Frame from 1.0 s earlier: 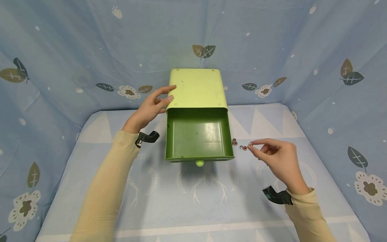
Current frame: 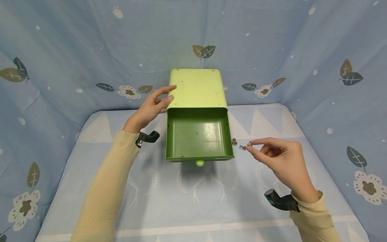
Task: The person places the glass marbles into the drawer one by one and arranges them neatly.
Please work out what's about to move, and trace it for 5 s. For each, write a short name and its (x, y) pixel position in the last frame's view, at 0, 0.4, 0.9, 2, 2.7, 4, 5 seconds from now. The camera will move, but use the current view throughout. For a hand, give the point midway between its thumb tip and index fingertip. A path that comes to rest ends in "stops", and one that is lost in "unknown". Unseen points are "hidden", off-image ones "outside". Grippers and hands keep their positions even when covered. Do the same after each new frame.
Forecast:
clear amber-green glass marble: (249, 145) (247, 143) (239, 137) (223, 122) (215, 113) (198, 110) (191, 117)
right hand: (248, 148) (247, 147) (238, 141) (222, 126) (214, 117) (196, 113) (189, 120)

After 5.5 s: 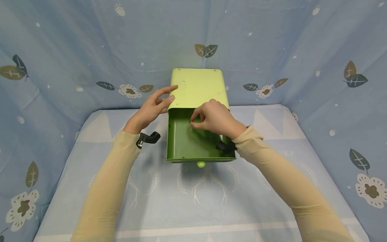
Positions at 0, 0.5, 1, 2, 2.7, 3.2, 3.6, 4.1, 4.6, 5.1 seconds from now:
clear amber-green glass marble: (192, 122) (191, 126) (191, 126) hidden (190, 158) stops
right hand: (189, 125) (189, 128) (189, 128) (192, 120) (205, 105) (218, 102) (228, 104) (242, 108) (250, 115) (252, 123)

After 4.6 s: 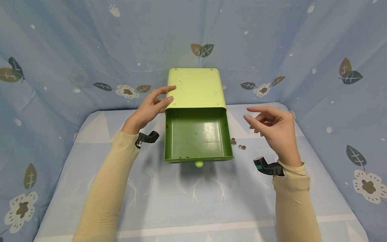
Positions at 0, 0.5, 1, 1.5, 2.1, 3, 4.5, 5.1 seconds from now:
red glass marble: (244, 147) (244, 147) (244, 147) (244, 147) (244, 147) (244, 147) (248, 146) (250, 142)
right hand: (246, 113) (248, 122) (250, 129) (249, 138) (247, 145) (244, 147) (246, 147) (248, 142)

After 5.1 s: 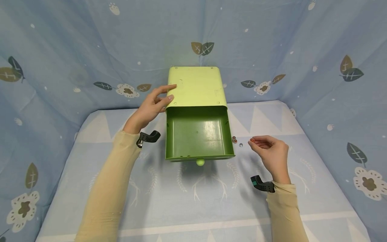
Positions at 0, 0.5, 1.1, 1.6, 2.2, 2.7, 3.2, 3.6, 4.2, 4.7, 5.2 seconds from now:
red glass marble: (252, 140) (252, 136) (252, 131) (241, 127) (229, 119) (220, 107) (210, 103) (204, 102) (193, 108) (186, 117) (184, 126)
right hand: (249, 141) (250, 136) (249, 132) (238, 127) (226, 119) (217, 108) (207, 104) (199, 104) (189, 111) (183, 120) (181, 128)

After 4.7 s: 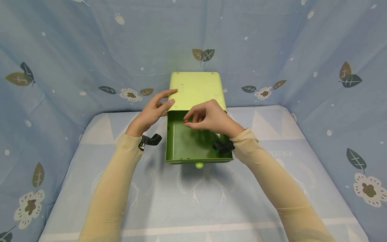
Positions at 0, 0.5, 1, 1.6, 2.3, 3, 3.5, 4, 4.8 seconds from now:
red glass marble: (186, 121) (183, 129) (182, 137) (182, 140) (181, 158) stops
right hand: (184, 124) (181, 131) (179, 139) (179, 142) (179, 141) (181, 137) (192, 124) (210, 115) (237, 108)

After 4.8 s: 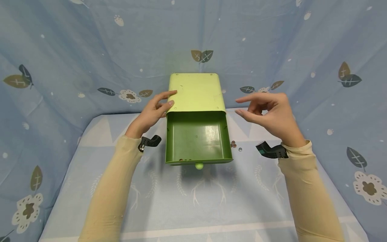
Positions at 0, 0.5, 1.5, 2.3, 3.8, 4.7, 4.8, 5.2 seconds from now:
right hand: (237, 108) (248, 107) (248, 120) (245, 134) (240, 148) stops

